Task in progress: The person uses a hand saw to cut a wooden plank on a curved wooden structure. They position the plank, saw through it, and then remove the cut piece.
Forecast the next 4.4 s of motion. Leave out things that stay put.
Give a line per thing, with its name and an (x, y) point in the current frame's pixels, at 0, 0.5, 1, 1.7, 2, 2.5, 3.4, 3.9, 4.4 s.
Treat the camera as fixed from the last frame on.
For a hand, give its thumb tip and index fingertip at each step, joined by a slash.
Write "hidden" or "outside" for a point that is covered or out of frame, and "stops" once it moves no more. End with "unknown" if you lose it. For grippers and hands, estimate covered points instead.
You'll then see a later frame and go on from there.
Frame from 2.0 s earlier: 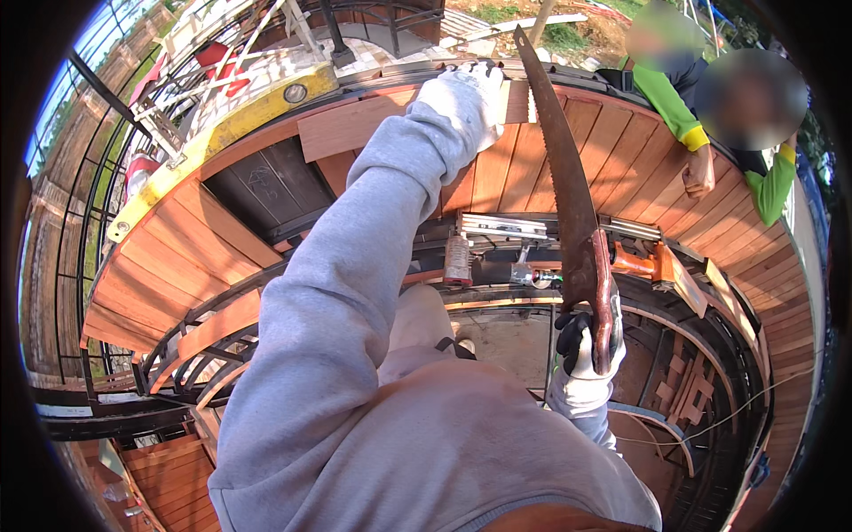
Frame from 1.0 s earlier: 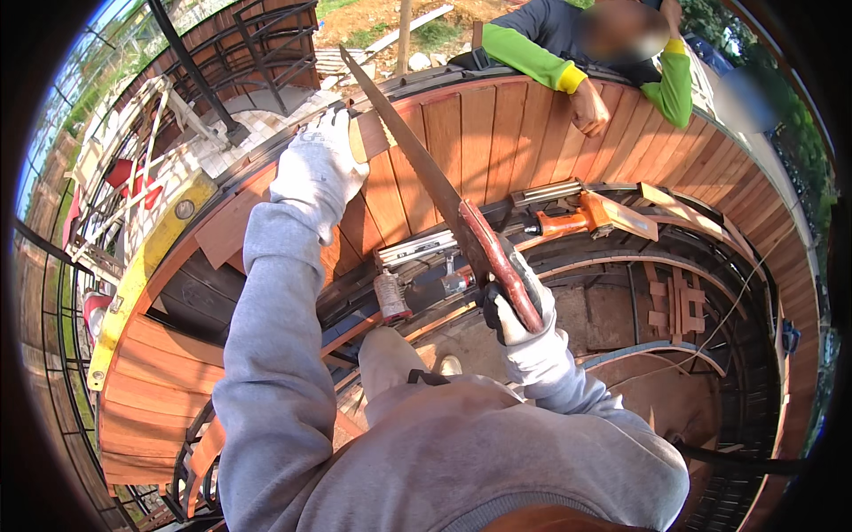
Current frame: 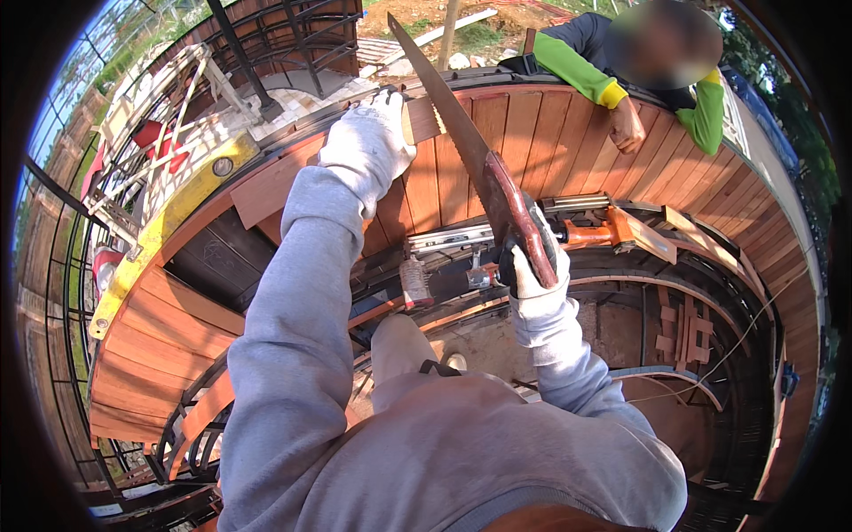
hand saw with red-brown handle: (481, 162) (483, 161) (486, 177) (498, 203) (485, 194) (482, 190) (504, 224) (509, 224) (511, 228)
right hand: (516, 259)/(528, 218) (520, 256)/(524, 228) (517, 274)/(527, 235) (534, 305)/(536, 272) (517, 292)/(528, 254) (507, 279)/(524, 235) (534, 313)/(547, 274) (544, 323)/(547, 292) (549, 332)/(553, 298)

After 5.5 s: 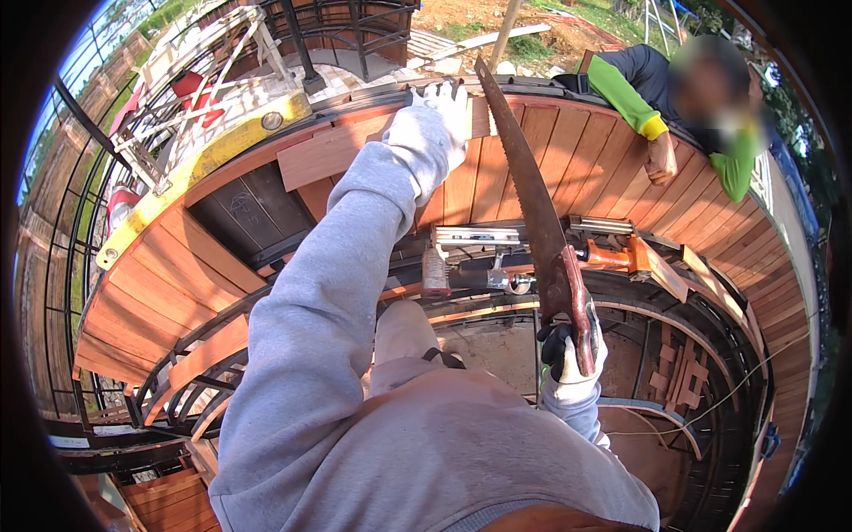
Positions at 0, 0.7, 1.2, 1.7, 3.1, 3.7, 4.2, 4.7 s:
hand saw with red-brown handle: (543, 226) (554, 233) (568, 234) (550, 238) (548, 207) (543, 176) (544, 198) (548, 211)
short reddish wooden plank: (381, 133) (379, 133) (401, 122) (398, 111) stops
left hand: (458, 135)/(455, 84) (458, 130)/(453, 86) (476, 121)/(474, 103) (475, 128)/(472, 87) (472, 120)/(473, 84) (477, 117)/(476, 86) (471, 117)/(470, 75) (473, 118)/(470, 78)
right hand: (567, 327)/(571, 298) (581, 331)/(589, 296) (597, 333)/(597, 306) (560, 337)/(566, 312) (550, 297)/(571, 265) (550, 269)/(566, 238) (554, 295)/(570, 265) (558, 302)/(576, 266)

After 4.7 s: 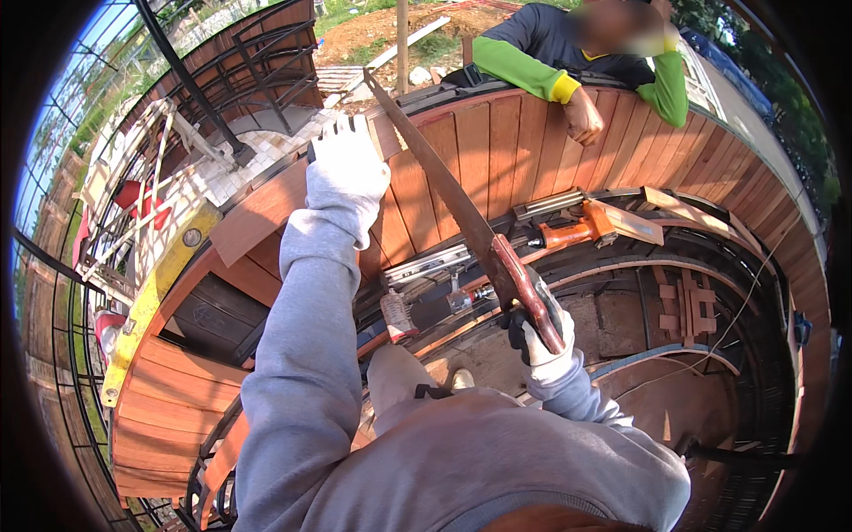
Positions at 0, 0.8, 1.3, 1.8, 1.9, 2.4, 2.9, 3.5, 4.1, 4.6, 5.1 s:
hand saw with red-brown handle: (474, 227) (451, 185) (463, 204) (470, 218) (473, 220) (464, 201) (449, 182) (449, 191) (467, 229) (474, 221) (462, 210)
right hand: (514, 315)/(523, 271) (495, 276)/(508, 232) (505, 300)/(513, 257) (511, 306)/(516, 270) (512, 304)/(517, 268) (507, 285)/(509, 251) (490, 274)/(500, 232) (487, 286)/(495, 245) (504, 316)/(510, 280) (511, 305)/(515, 269) (501, 291)/(504, 260)

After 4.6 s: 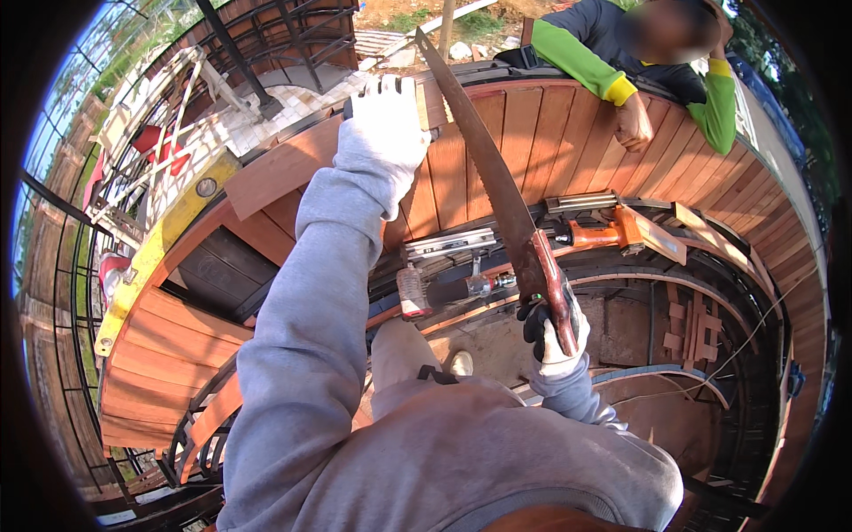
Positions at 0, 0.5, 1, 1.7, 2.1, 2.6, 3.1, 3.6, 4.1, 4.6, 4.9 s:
hand saw with red-brown handle: (510, 206) (500, 192) (491, 162) (497, 201) (495, 193) (498, 204) (497, 210) (492, 193) (490, 170) (483, 153) (497, 202)
right hand: (536, 300)/(544, 263) (527, 284)/(534, 252) (523, 259)/(528, 228) (529, 297)/(533, 262) (522, 294)/(532, 260) (525, 296)/(528, 264) (518, 300)/(530, 264) (517, 291)/(529, 258) (515, 270)/(523, 238) (508, 261)/(520, 223) (525, 295)/(527, 265)

